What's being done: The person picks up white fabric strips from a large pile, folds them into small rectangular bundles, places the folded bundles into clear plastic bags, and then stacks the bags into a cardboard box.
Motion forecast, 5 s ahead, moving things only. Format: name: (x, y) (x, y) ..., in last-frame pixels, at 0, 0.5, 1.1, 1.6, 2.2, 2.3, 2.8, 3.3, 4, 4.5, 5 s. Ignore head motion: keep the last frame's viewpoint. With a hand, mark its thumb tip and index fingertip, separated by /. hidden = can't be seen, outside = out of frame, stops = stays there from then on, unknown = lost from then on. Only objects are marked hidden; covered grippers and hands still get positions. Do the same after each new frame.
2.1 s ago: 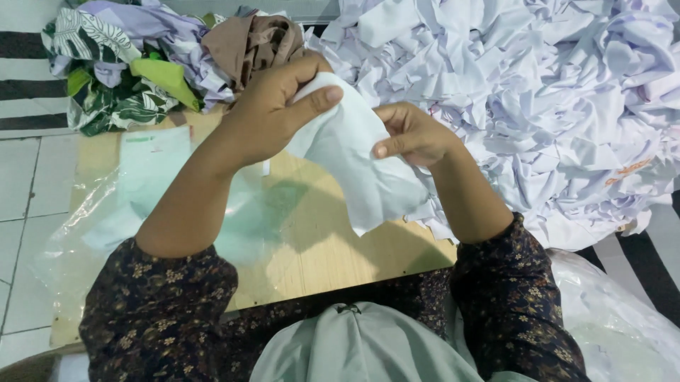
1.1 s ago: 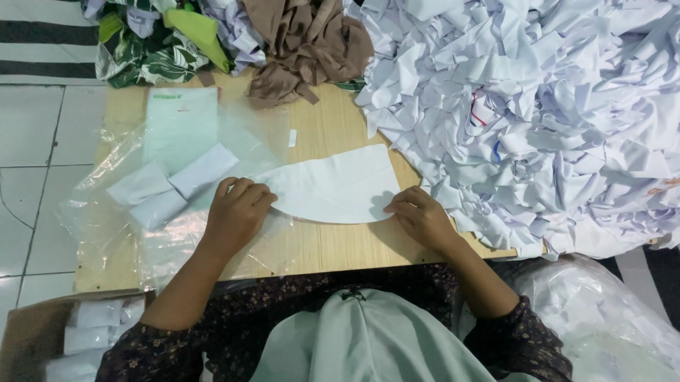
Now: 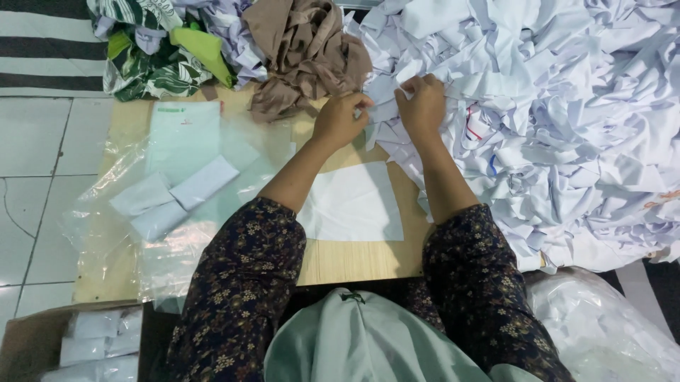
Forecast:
small white fabric piece: (402, 104) (380, 139) (323, 191) (322, 218) (329, 204) (331, 202) (332, 195) (323, 203) stops
narrow white fabric strip: hidden hidden hidden (373, 145) (373, 145) (373, 145) (373, 145) (382, 144) (353, 185) (346, 178) (332, 194)
left hand: (363, 114)/(369, 104) (384, 150)/(382, 121) (338, 170)/(347, 168) (328, 176)/(337, 173) (311, 196)/(310, 184) (310, 199)/(310, 186) (303, 207)/(303, 189) (298, 204)/(294, 191) (359, 206)/(348, 162) (322, 193)/(323, 175) (290, 204)/(297, 191)
right hand: (400, 92)/(406, 88) (391, 135)/(403, 126) (369, 169)/(371, 143) (364, 192)/(361, 183) (350, 177)/(350, 172) (349, 175)/(347, 171) (348, 205)/(343, 167) (390, 150)/(399, 140) (366, 174)/(363, 171) (378, 170)/(370, 165) (372, 198)/(368, 181)

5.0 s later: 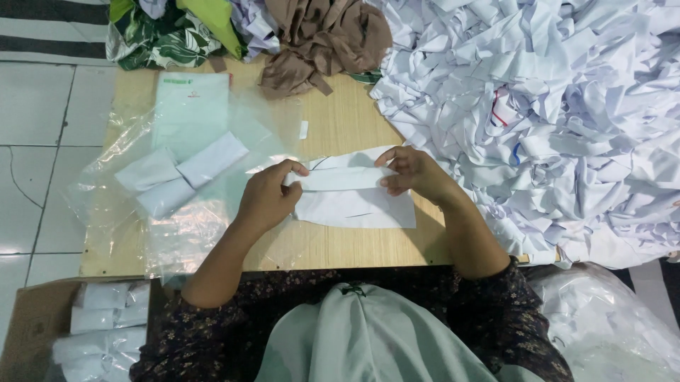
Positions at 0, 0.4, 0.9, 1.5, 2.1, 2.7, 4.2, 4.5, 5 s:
large curved white fabric piece: (353, 199) (353, 199) (330, 187) (331, 186) (328, 184) (338, 187) (386, 189) (373, 184) (347, 195)
narrow white fabric strip: (340, 179) (337, 188) (327, 189) (327, 189) (327, 189) (327, 189) hidden hidden hidden
left hand: (296, 187)/(304, 174) (288, 196)/(290, 178) (270, 192)/(255, 178) (272, 194)/(263, 182) (262, 190)/(261, 179) (264, 186)/(260, 171) (369, 182)/(370, 171) (336, 169)/(336, 159) (328, 176)/(329, 167)
right hand: (382, 185)/(378, 166) (384, 190)/(382, 176) (359, 196)/(355, 189) (372, 207)/(370, 199) (373, 188)/(370, 179) (393, 149)/(394, 137) (389, 163)/(399, 150) (390, 182)/(395, 153) (346, 191)/(338, 158)

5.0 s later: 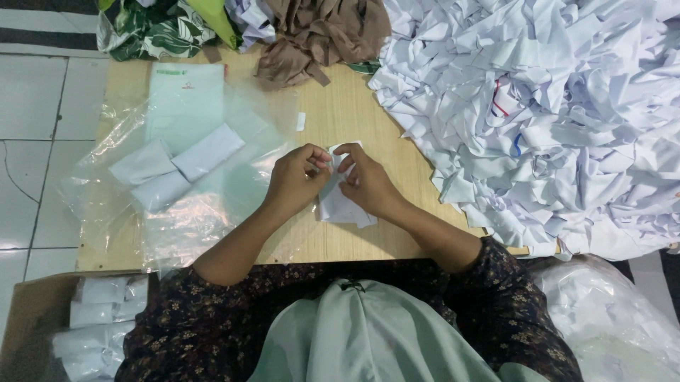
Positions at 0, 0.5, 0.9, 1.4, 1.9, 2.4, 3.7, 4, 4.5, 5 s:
large curved white fabric piece: (345, 193) (350, 187) (348, 187) (347, 190) (345, 187) (344, 184) (341, 177) stops
left hand: (327, 171)/(328, 163) (339, 220)/(343, 201) (339, 212)/(325, 209) (335, 209)/(327, 208) (336, 223)/(327, 221) (306, 213)/(320, 209) (325, 192)/(324, 190) (325, 194)/(326, 192) (316, 182)/(319, 186) (316, 185)/(321, 182)
right hand: (345, 186)/(337, 153) (365, 164)/(358, 149) (346, 149)/(343, 134) (336, 145)/(339, 141) (340, 149)/(339, 136) (376, 204)/(364, 205) (365, 222)/(350, 189) (363, 201)/(355, 194) (363, 182)/(358, 180) (346, 186)/(345, 178)

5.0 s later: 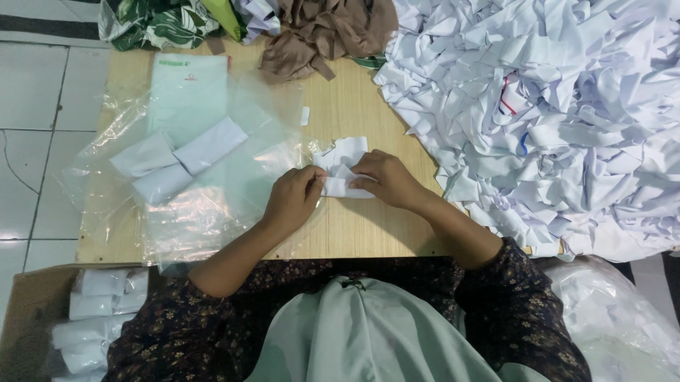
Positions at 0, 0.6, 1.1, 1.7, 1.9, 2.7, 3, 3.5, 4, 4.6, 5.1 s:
large curved white fabric piece: (343, 170) (343, 172) (345, 168) (355, 176) (357, 177) (360, 175) (361, 175) (362, 175) (363, 185) stops
left hand: (320, 181)/(324, 178) (320, 181)/(327, 175) (327, 195)/(324, 189) (338, 197)/(336, 194) (338, 193)/(335, 185) (342, 185)/(343, 173) (343, 186)/(345, 174) (343, 187)/(345, 184) (342, 190)/(345, 187) stops
right hand: (350, 182)/(348, 174) (342, 179)/(338, 163) (353, 200)/(356, 184) (378, 194)/(369, 187) (377, 183)/(366, 173) (372, 174)/(371, 157) (365, 163)/(374, 150) (363, 166)/(361, 146) (365, 177)/(356, 167) (371, 180)/(353, 166) (361, 183)/(344, 157)

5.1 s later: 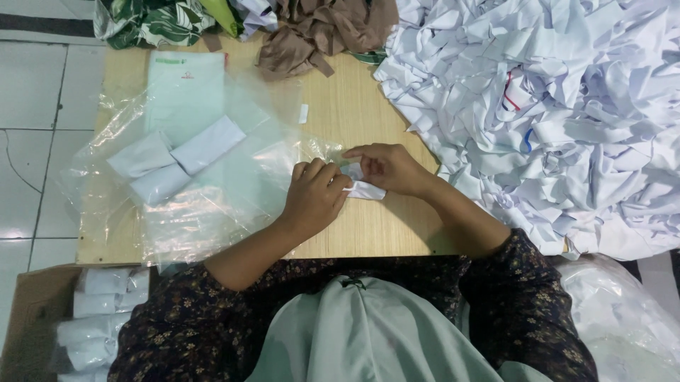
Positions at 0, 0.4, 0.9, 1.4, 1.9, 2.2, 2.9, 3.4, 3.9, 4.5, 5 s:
large curved white fabric piece: (363, 186) (359, 183) (356, 178) (359, 178) (350, 166) (306, 133) (284, 72) (349, 86) (388, 165) (361, 177) (364, 154)
clear plastic bag with white bundles: (175, 160) (175, 160) (175, 160) (175, 160) (175, 160) (175, 160) (176, 157) (224, 139) (280, 152) (270, 156) (279, 146)
left hand: (344, 191)/(345, 187) (344, 181)/(342, 177) (339, 174)/(336, 169) (345, 180)/(342, 165) (342, 174)/(338, 162) (291, 134)/(286, 126) (246, 104)/(240, 115) (292, 118)/(290, 131) (358, 158)/(353, 161) (350, 157)/(346, 156) (346, 156)/(342, 151)
right hand: (361, 180)/(344, 155) (363, 185)/(350, 154) (366, 171)/(364, 154) (364, 180)/(372, 169) (360, 163)/(354, 148) (309, 131)/(305, 121) (285, 72)/(289, 64) (353, 88)/(354, 73) (384, 165)/(385, 150) (345, 180)/(340, 166) (355, 156)/(352, 141)

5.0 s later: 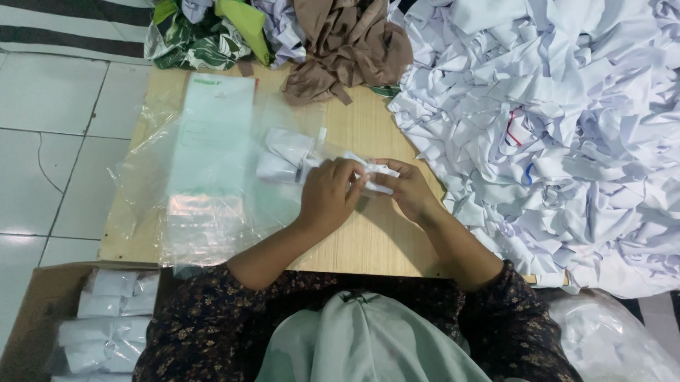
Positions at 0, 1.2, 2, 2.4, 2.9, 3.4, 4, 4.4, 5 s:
large curved white fabric piece: (377, 176) (419, 141) (414, 149) (412, 148) (416, 147) (434, 139) (420, 167) (447, 167) (453, 165)
clear plastic bag with white bundles: (301, 162) (303, 161) (304, 177) (303, 180) (309, 189) (333, 178) (334, 173) stops
left hand: (362, 176)/(359, 171) (337, 178)/(333, 168) (349, 170)/(346, 169) (350, 180)/(346, 176) (351, 188)/(349, 182) (385, 156)/(381, 149) (413, 154)/(409, 140) (423, 165)/(408, 159) (398, 161)/(391, 163)
right hand: (369, 177)/(367, 163) (427, 146)/(434, 132) (423, 151)/(429, 138) (422, 151)/(427, 138) (425, 150)/(430, 136) (442, 143)/(452, 128) (421, 168)/(423, 145) (443, 165)/(446, 152) (451, 162)/(454, 149)

